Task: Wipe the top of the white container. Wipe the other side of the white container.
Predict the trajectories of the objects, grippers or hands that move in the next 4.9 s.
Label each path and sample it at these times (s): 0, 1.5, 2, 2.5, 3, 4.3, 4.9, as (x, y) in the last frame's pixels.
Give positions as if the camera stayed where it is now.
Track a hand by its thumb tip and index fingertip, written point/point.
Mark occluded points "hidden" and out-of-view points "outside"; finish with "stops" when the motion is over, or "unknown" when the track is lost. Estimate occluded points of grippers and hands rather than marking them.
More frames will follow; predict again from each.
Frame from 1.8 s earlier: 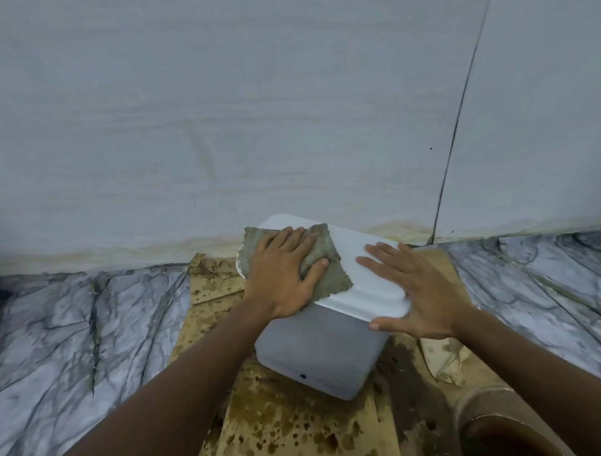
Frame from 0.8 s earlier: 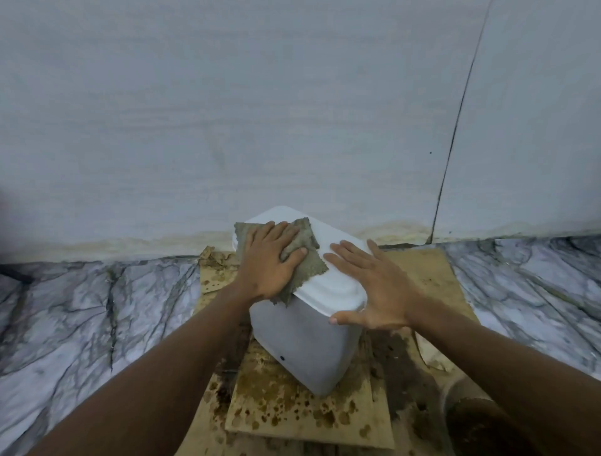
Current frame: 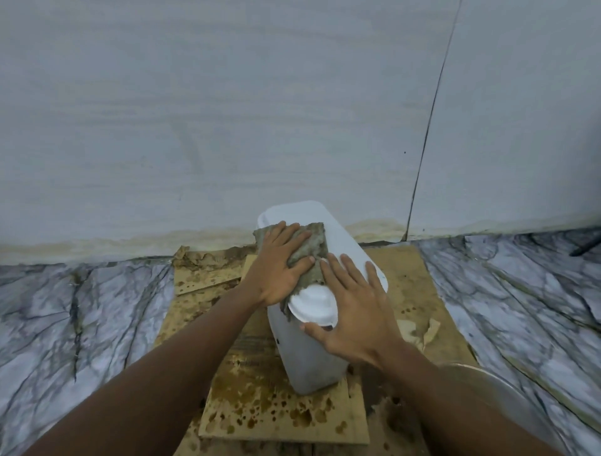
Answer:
white plastic lidded container: (315, 296) (298, 299) (291, 264) (306, 256) (287, 255) stops
grey-green cleaning rag: (296, 257) (277, 272) (273, 246) (296, 240) (277, 244) (282, 251) (287, 266)
left hand: (313, 255)/(309, 228) (273, 257)/(270, 233) (279, 236)/(255, 215) (304, 236)/(284, 204) (303, 251)/(297, 220) (305, 259)/(303, 226) (310, 277)/(313, 245)
right hand: (302, 320)/(322, 260) (279, 320)/(298, 256) (272, 207)/(285, 180) (315, 186)/(319, 175) (273, 186)/(285, 177) (277, 184)/(288, 173) (281, 184)/(293, 174)

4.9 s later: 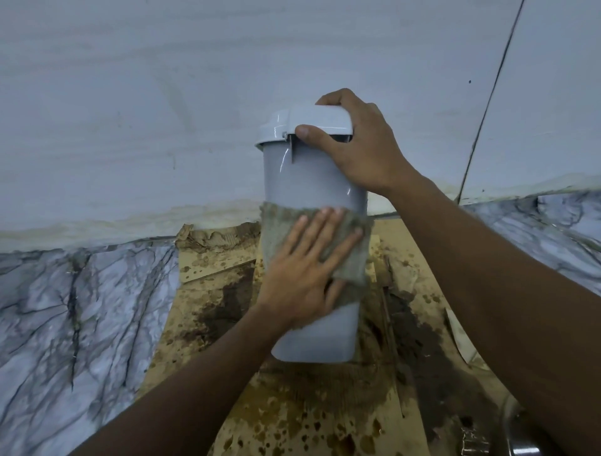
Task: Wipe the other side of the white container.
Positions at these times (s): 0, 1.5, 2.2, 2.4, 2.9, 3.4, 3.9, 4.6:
grey-green cleaning rag: (315, 254) (313, 221) (318, 252) (319, 295) (314, 215) (311, 210) (310, 265) (310, 231)
left hand: (349, 269)/(352, 221) (352, 221)/(338, 174) (359, 265)/(355, 216) (356, 315)/(359, 266) (323, 210)/(305, 166) (346, 207)/(320, 158) (351, 283)/(340, 234) (352, 243)/(329, 192)

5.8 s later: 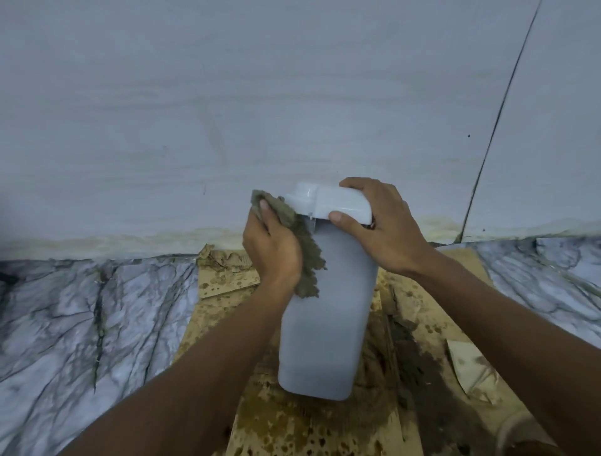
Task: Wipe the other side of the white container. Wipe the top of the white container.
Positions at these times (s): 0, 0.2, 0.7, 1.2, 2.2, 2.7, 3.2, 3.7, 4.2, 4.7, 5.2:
white plastic lidded container: (327, 291) (322, 299) (329, 320) (327, 318) (349, 303) (342, 301) (332, 301) (352, 317) (364, 304) (360, 301) (360, 301)
grey-green cleaning rag: (293, 237) (286, 193) (326, 269) (314, 308) (317, 251) (282, 263) (255, 250) (286, 253) (297, 232) (317, 256) (311, 257)
left hand: (260, 201)/(280, 202) (280, 157)/(296, 181) (343, 269)/(340, 243) (370, 325)/(351, 267) (332, 257)/(335, 228) (310, 268)/(310, 237) (258, 256)/(268, 230) (290, 260)/(302, 234) (305, 235)/(313, 213) (359, 276)/(366, 237) (350, 272)/(353, 236)
right hand: (337, 209)/(343, 183) (328, 240)/(338, 196) (360, 269)/(370, 248) (335, 243)/(321, 223) (369, 224)/(376, 209) (367, 231)/(370, 208) (332, 226)/(345, 201) (379, 258)/(397, 227) (381, 255)/(407, 227) (404, 251)/(402, 222) (410, 246)/(403, 220)

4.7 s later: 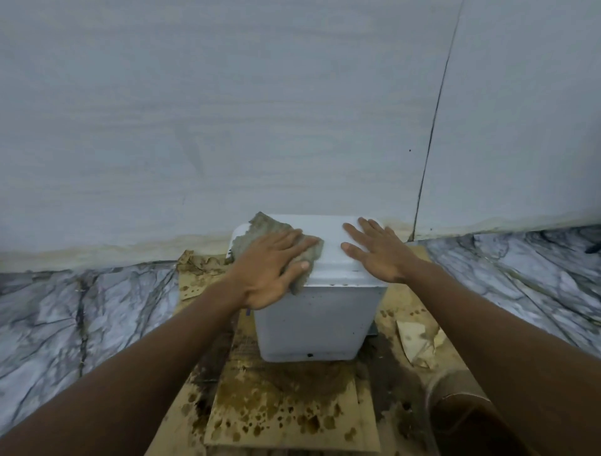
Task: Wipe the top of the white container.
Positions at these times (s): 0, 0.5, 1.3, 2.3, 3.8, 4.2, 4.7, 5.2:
grey-green cleaning rag: (275, 247) (272, 249) (296, 248) (294, 246) (291, 247) (316, 249) (308, 246) (317, 245)
left hand: (306, 261)/(314, 232) (302, 259)/(305, 233) (334, 261)/(339, 229) (330, 258)/(332, 225) (324, 269)/(320, 230) (359, 268)/(350, 228) (353, 256)/(340, 221) (361, 257)/(348, 218)
right hand: (345, 243)/(347, 222) (349, 239)/(347, 220) (351, 240)/(349, 221) (351, 245)/(349, 223) (353, 239)/(346, 222) (357, 238)/(349, 222) (355, 244)/(354, 222) (361, 284)/(360, 226)

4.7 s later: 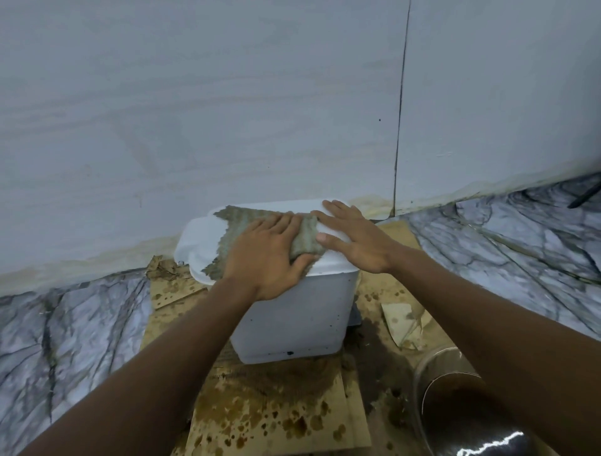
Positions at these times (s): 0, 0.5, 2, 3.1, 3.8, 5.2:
grey-green cleaning rag: (263, 243) (272, 241) (266, 241) (304, 244) (333, 245) (320, 258)
left hand: (314, 248)/(298, 209) (322, 249)/(305, 206) (283, 254)/(266, 212) (239, 259)/(234, 227) (249, 254)/(240, 230) (248, 255)/(237, 231)
right hand: (315, 234)/(315, 208) (327, 278)/(322, 212) (276, 265)/(280, 214) (269, 262)/(266, 221) (301, 260)/(304, 227) (285, 272)/(289, 238)

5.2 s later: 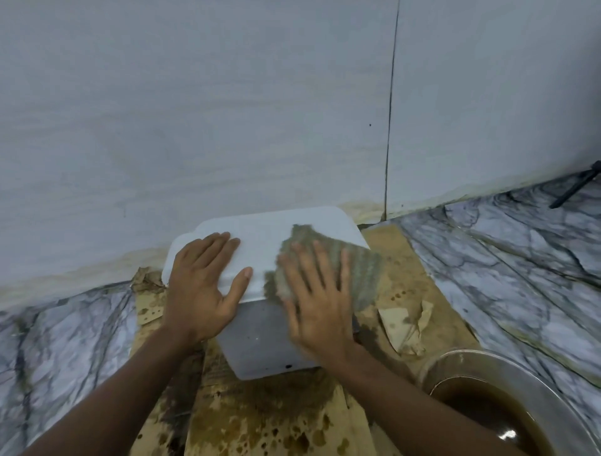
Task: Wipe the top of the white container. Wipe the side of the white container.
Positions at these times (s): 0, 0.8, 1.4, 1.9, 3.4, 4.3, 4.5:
white plastic lidded container: (277, 295) (277, 295) (277, 295) (277, 295) (277, 295) (272, 277) (279, 273)
grey-green cleaning rag: (322, 268) (312, 261) (296, 259) (306, 248) (229, 262) (218, 230) (240, 257)
left hand: (246, 267)/(233, 242) (247, 266)/(236, 240) (234, 260)/(232, 238) (235, 259)/(233, 239) (252, 266)/(240, 238) (244, 234)/(222, 202) (262, 260)/(240, 230)
right hand: (286, 284)/(289, 248) (280, 262)/(286, 238) (258, 260)/(266, 240) (264, 248)/(274, 227) (308, 281)/(302, 237) (269, 209)/(273, 188) (286, 209)/(290, 190)

